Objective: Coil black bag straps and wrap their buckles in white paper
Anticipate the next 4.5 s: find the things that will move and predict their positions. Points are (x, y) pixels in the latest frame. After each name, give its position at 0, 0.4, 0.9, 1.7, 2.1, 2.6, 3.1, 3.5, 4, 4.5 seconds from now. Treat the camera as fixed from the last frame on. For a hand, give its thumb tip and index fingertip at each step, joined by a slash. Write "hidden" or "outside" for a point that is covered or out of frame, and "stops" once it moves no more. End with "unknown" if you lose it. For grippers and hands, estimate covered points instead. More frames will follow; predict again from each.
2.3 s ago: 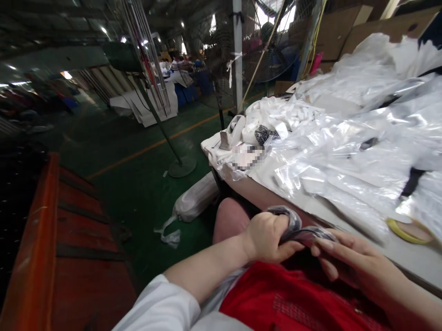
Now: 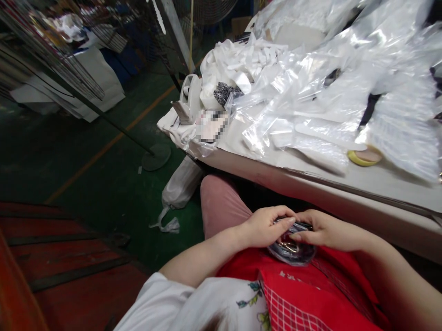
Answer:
black strap in clear plastic sleeve: (293, 245) (299, 235) (294, 238) (298, 226) (292, 225) (292, 225) (292, 223) (276, 221) (288, 239) (285, 244)
white paper strip: hidden hidden hidden hidden hidden hidden (318, 139) (370, 106) (414, 98) hidden
left hand: (293, 220)/(295, 223) (293, 235)/(290, 207) (303, 224)/(306, 224) (302, 217)/(297, 227) (299, 220)/(294, 226) (293, 220)/(294, 224) (292, 219)/(294, 222) (294, 220)/(294, 224) (289, 217)/(293, 225) (289, 219)/(295, 226)
right hand: (291, 238)/(286, 239) (298, 241)/(299, 239) (298, 242)/(297, 239) (356, 177)/(348, 183) (321, 137)/(318, 138) (316, 143)/(315, 143) (317, 143)/(314, 146) (358, 122)/(353, 124) (430, 110)/(418, 108) (292, 244)/(300, 254)

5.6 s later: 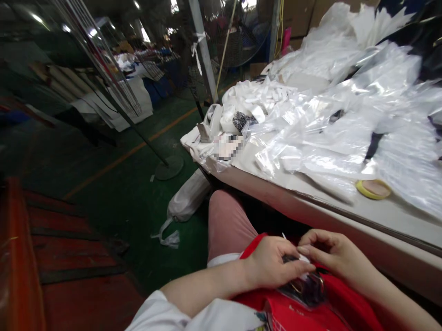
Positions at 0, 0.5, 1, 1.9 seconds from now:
black strap in clear plastic sleeve: (305, 283) (296, 271) (289, 260) (300, 252)
white paper strip: (300, 257) hidden hidden (310, 230)

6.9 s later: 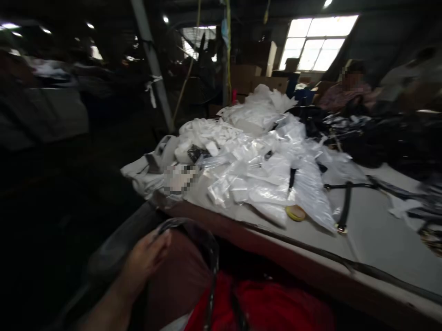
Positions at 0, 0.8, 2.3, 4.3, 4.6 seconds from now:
black strap in clear plastic sleeve: (204, 239) (226, 281) (206, 253) (188, 238) (191, 238)
right hand: (245, 325)/(238, 306) (236, 286)/(247, 300) unknown

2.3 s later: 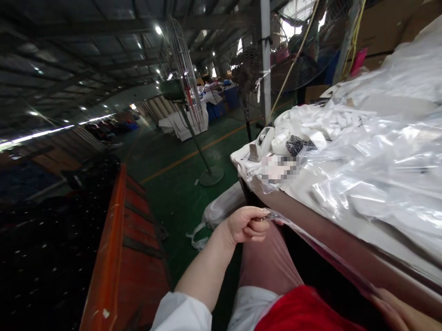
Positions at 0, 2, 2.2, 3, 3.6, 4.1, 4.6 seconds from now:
black strap in clear plastic sleeve: (321, 248) (300, 224) (305, 225) (387, 262) (324, 270) (341, 263) (349, 260)
left hand: (266, 211)/(278, 223) (248, 176)/(254, 171) (252, 181)/(258, 171) (342, 283)/(337, 300) (303, 211)/(313, 207) (331, 232)/(363, 296) (342, 280)/(333, 260)

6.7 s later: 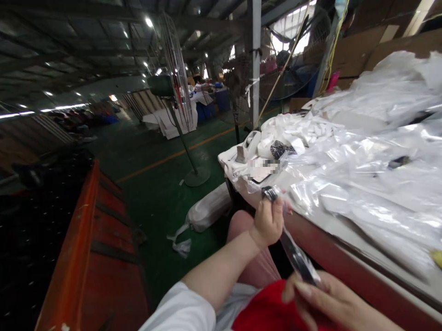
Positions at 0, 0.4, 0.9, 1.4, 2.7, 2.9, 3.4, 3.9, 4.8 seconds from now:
black strap in clear plastic sleeve: (291, 246) (316, 250) (301, 295) (308, 285) (312, 265) (311, 262) (325, 309) (329, 315) (330, 320)
left hand: (275, 197)/(283, 198) (313, 242)/(310, 255) (326, 286)/(314, 319) (314, 254)/(319, 270) (304, 235)/(305, 235) (303, 233)/(304, 233) (343, 282)/(340, 288) (341, 278)/(341, 291) (340, 287)/(352, 295)

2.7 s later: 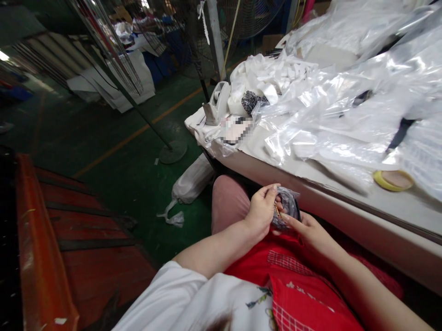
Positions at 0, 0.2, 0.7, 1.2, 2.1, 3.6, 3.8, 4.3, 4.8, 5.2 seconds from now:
black strap in clear plastic sleeve: (285, 208) (284, 205) (294, 236) (297, 239) (297, 242) (301, 233) (301, 232) (301, 232) (300, 234) (298, 240)
white paper strip: hidden hidden hidden hidden hidden hidden hidden (341, 151) (325, 153) (325, 156)
left hand: (278, 185)/(279, 185) (276, 183)/(278, 183) (308, 215)/(305, 219) (307, 212)/(306, 220) (306, 218)/(314, 221) (305, 217)/(302, 227) (306, 216)/(304, 227) stops
right hand: (282, 216)/(276, 214) (280, 214)/(276, 219) (298, 232)/(293, 237) (296, 232)/(290, 236) (295, 233)/(290, 235) (340, 161)/(333, 161) (339, 161)/(333, 161) (340, 158)/(337, 159) (326, 160)/(330, 166) (331, 163)/(328, 166)

